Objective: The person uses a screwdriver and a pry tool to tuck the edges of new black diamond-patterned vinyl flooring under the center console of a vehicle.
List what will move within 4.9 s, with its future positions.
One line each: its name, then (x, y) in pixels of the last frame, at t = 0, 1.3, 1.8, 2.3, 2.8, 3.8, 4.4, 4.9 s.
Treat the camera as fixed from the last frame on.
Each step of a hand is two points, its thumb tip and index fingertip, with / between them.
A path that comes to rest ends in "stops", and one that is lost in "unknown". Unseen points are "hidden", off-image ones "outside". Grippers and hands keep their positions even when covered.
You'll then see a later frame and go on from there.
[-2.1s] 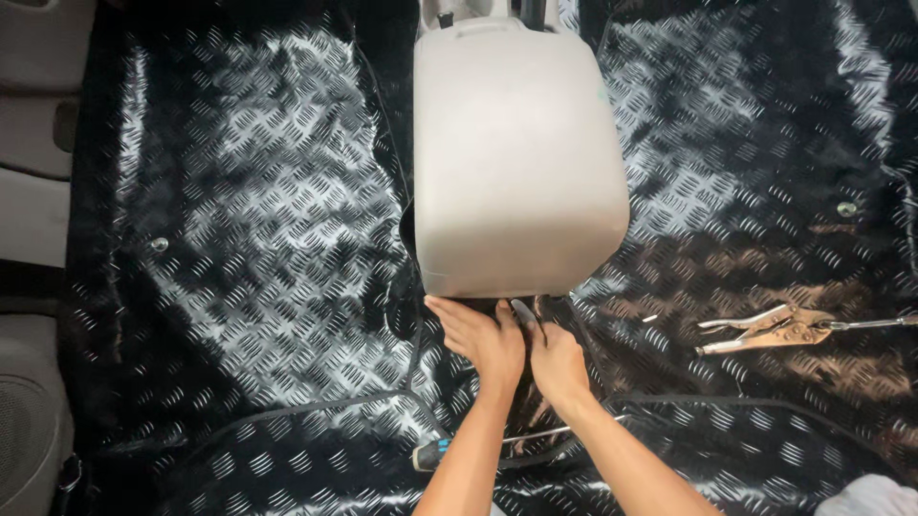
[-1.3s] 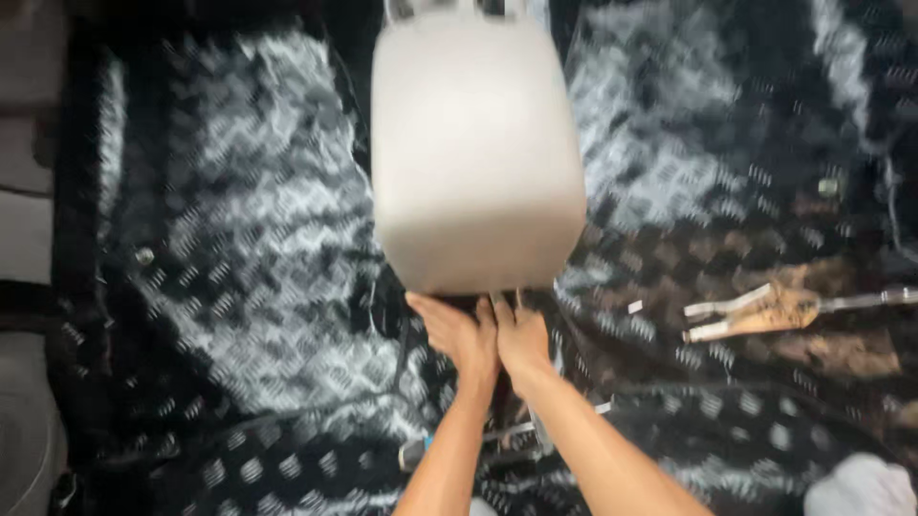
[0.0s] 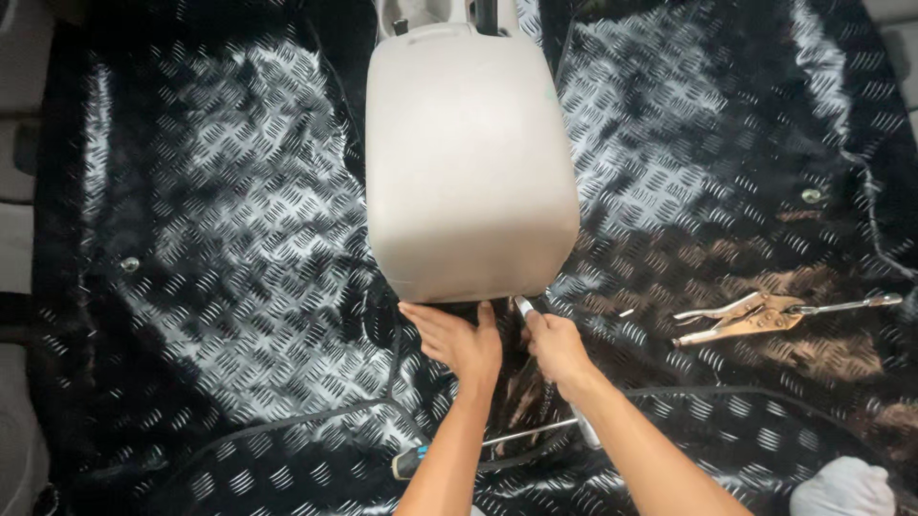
flat silver metal pry tool: (556, 371) (544, 368) (554, 356) (555, 386) (547, 375) (524, 368) (523, 378) (509, 367)
left hand: (487, 302)/(403, 307) (494, 305)/(403, 311) (503, 362)/(409, 320) (500, 358)/(408, 316) (485, 334)/(405, 316) (463, 316)/(385, 301) stops
right hand: (532, 316)/(527, 340) (528, 316)/(523, 342) (532, 314)/(531, 331) (537, 345)/(530, 356) (526, 317)/(520, 338) (498, 322)/(502, 334) (496, 344)/(498, 355) (488, 328)/(494, 336)

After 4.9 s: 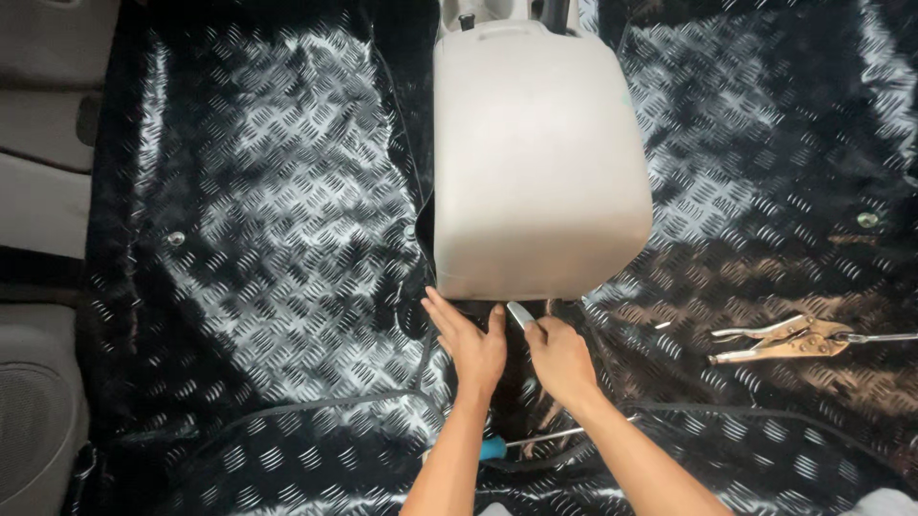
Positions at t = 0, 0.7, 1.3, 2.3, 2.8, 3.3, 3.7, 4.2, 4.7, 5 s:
flat silver metal pry tool: (552, 365) (557, 364) (554, 361) (550, 363) (545, 361) (532, 382) (548, 368) (549, 366) (543, 363) (534, 361)
right hand: (533, 325)/(536, 333) (534, 328)/(538, 334) (531, 315)/(535, 332) (523, 316)/(528, 330) (520, 311)/(527, 326) (513, 317)/(507, 333) (526, 329)/(528, 334) (527, 327)/(529, 332) (520, 322)/(521, 334) (511, 315)/(515, 335)

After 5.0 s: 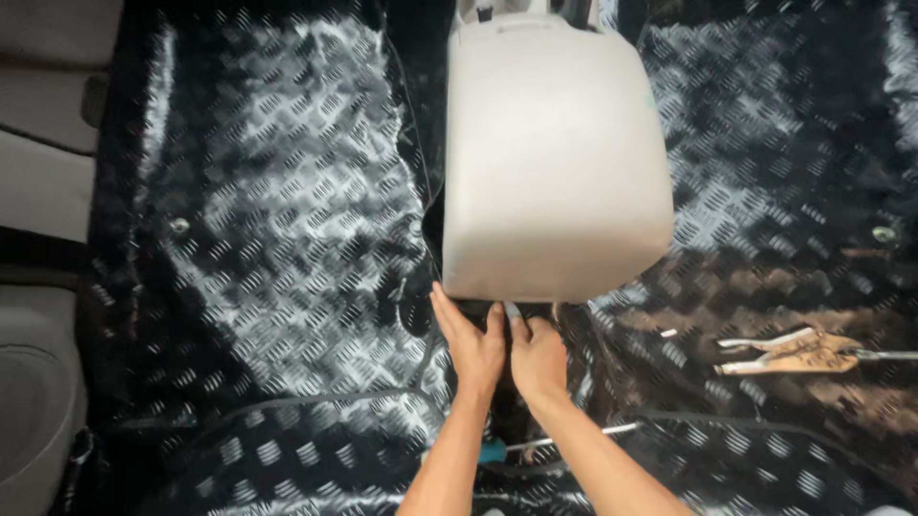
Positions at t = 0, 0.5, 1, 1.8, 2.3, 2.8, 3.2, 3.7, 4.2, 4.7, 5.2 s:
flat silver metal pry tool: (538, 365) (544, 361) (549, 382) (558, 373) (550, 372) (547, 371) (550, 369) (552, 384) (522, 388) (539, 399) (549, 394)
right hand: (516, 319)/(519, 338) (514, 317)/(517, 338) (534, 346)/(531, 350) (539, 339)/(541, 343) (530, 337)/(531, 350) (529, 336)/(530, 344) (528, 323)/(527, 342) (528, 329)/(520, 348) (519, 308)/(511, 331) (527, 348)/(520, 357) (538, 359)/(525, 360)

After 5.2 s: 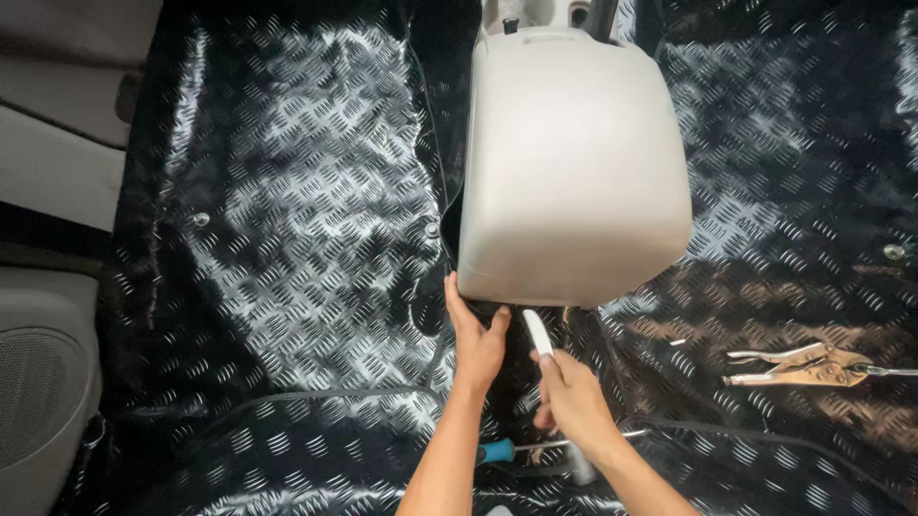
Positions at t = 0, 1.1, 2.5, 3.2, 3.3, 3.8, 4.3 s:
flat silver metal pry tool: (555, 394) (556, 380) (550, 381) (547, 395) (549, 402) (540, 379) (539, 382)
right hand: (545, 360)/(532, 360) (532, 330)/(527, 354) (529, 328)/(526, 350) (529, 342)/(518, 358) (534, 349)/(524, 368) (522, 318)/(517, 342) (519, 329)/(512, 348)

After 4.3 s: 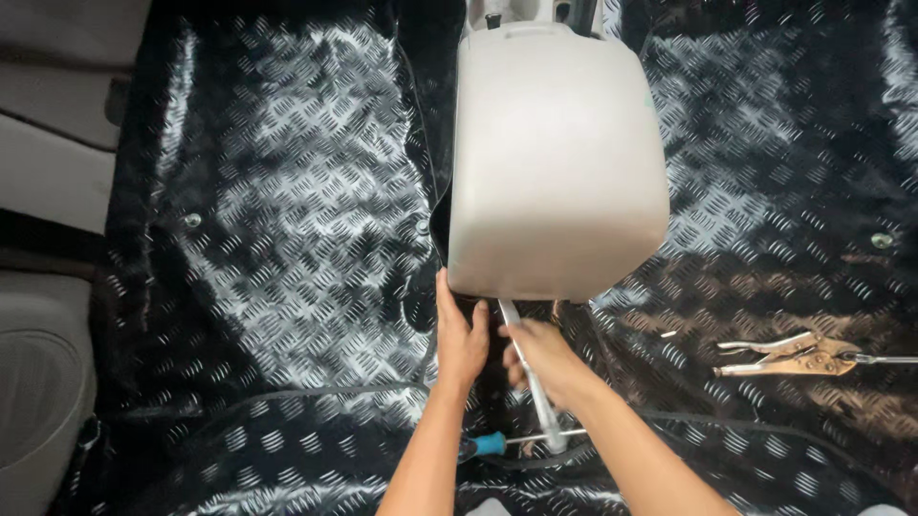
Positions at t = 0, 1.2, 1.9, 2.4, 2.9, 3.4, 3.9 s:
right hand: (510, 323)/(504, 343) (532, 347)/(530, 351) (521, 352)/(522, 355) (520, 344)/(523, 307) (515, 337)/(521, 341) (506, 315)/(506, 336) (508, 322)/(499, 335)

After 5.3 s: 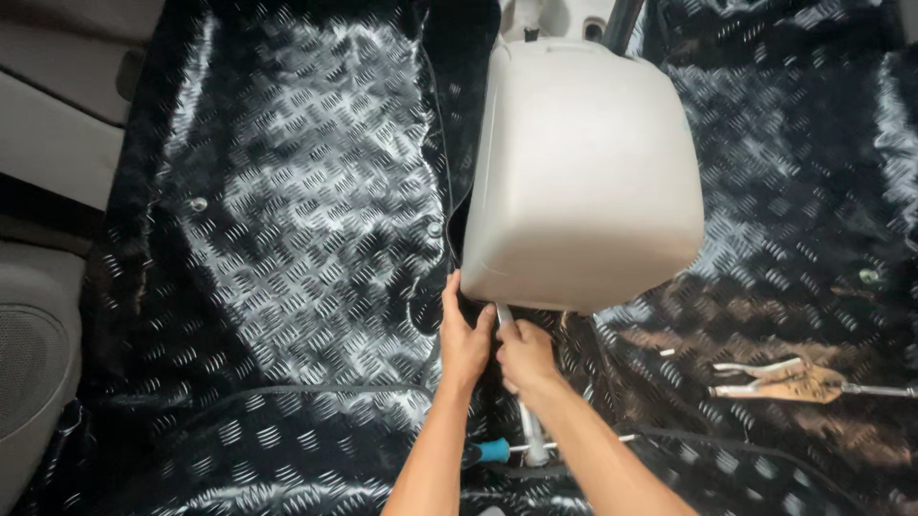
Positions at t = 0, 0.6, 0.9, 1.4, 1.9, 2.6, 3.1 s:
flat silver metal pry tool: (521, 384) (546, 390) (540, 371) (533, 368) (537, 375) (531, 373) (526, 372)
left hand: (493, 306)/(455, 269) (491, 308)/(456, 272) (490, 309)/(456, 273) (491, 307)/(458, 273) (486, 307)/(451, 274) (487, 305)/(451, 271) (491, 326)/(472, 321)
right hand: (505, 320)/(498, 338) (528, 346)/(519, 359) (523, 334)/(519, 348) (513, 322)/(510, 343) (528, 368)/(536, 329) (524, 371)/(519, 335) (518, 359)/(518, 328)

